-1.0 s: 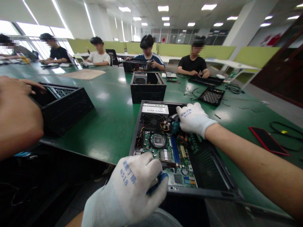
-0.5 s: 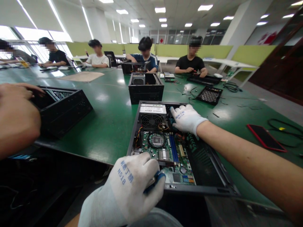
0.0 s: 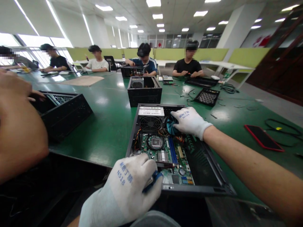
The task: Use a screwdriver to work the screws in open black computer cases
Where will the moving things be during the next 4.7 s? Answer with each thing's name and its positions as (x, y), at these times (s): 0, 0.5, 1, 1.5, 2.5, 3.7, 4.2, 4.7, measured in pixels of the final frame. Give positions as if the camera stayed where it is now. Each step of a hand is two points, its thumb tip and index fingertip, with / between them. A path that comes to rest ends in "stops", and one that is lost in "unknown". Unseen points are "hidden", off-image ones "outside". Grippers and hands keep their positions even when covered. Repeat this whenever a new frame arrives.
black computer case with green motherboard: (173, 150) (173, 150) (173, 150) (173, 150) (173, 150) (166, 155) (147, 147) (97, 126)
CPU cooler with light blue fan: (172, 125) (172, 125) (170, 125) (168, 126) (167, 126) (43, 104) stops
left hand: (157, 175)/(152, 179) (161, 172)/(157, 172) (159, 146)/(158, 140) (156, 145)/(160, 137) (157, 144)/(159, 137) (169, 142)/(165, 134) (156, 152)/(150, 158) (85, 122)/(95, 125)
right hand: (173, 124)/(173, 115) (172, 124)/(174, 118) (172, 124)/(173, 117) (171, 125)/(172, 118) (172, 124)/(172, 118) (194, 132)/(190, 118) unknown

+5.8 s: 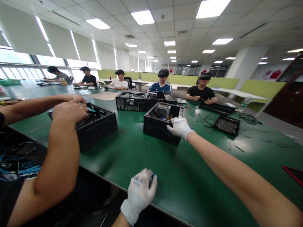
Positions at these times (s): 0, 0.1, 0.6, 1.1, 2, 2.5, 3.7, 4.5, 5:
black computer case with dark motherboard: (164, 123) (166, 127) (187, 156) (203, 183) (208, 192) stops
CPU cooler with dark fan: hidden hidden (180, 148) (180, 148) (177, 166) (192, 165) (207, 150) (209, 153) (209, 154)
left hand: (153, 176)/(153, 178) (153, 176)/(153, 177) (163, 174)/(161, 177) (199, 219)/(192, 226) (202, 223)/outside (204, 225)/outside (200, 219)/(195, 226) (178, 172)/(178, 164) (178, 171)/(177, 165)
right hand: (167, 126)/(172, 124) (169, 130)/(174, 129) (202, 183)/(210, 183) outside (186, 177)/(184, 175) (201, 180)/(198, 177) (199, 150)/(204, 151) (202, 153)/(202, 150) (202, 155)/(201, 153)

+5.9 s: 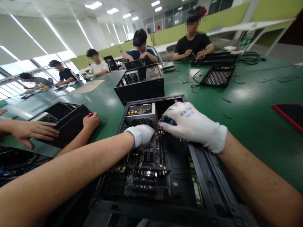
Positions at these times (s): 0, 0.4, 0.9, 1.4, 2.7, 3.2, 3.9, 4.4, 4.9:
black computer case with dark motherboard: (161, 158) (161, 158) (161, 158) (161, 158) (146, 162) (94, 153) (66, 147) (51, 127) (51, 127)
CPU cooler with dark fan: (168, 120) (168, 120) (170, 119) (170, 119) (31, 120) stops
black computer case with silver drive cage: (140, 84) (140, 84) (140, 84) (140, 84) (140, 84) (140, 84) (140, 84) (138, 91) (140, 99)
left hand: (149, 143)/(153, 136) (149, 145)/(152, 137) (148, 146)/(152, 138) (150, 143)/(153, 136) (165, 134)/(159, 135) (119, 206)/(124, 182) (118, 160)/(123, 155) (126, 152)/(127, 153) (126, 152)/(127, 153)
right hand: (160, 124)/(165, 120) (161, 124)/(165, 120) (160, 124)/(166, 121) (160, 124)/(166, 120) (197, 137)/(187, 119) (137, 124)/(135, 111) (101, 121)/(103, 114) (138, 96)/(142, 88) (137, 105)/(144, 100)

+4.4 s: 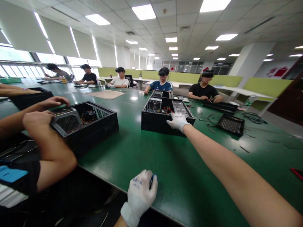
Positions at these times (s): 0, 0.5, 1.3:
black computer case with silver drive cage: (167, 115) (171, 125) (210, 173)
left hand: (154, 176)/(153, 177) (153, 176)/(152, 177) (180, 185)/(174, 189)
right hand: (167, 121)/(171, 115) (171, 129)/(176, 127) (223, 225)/(225, 215)

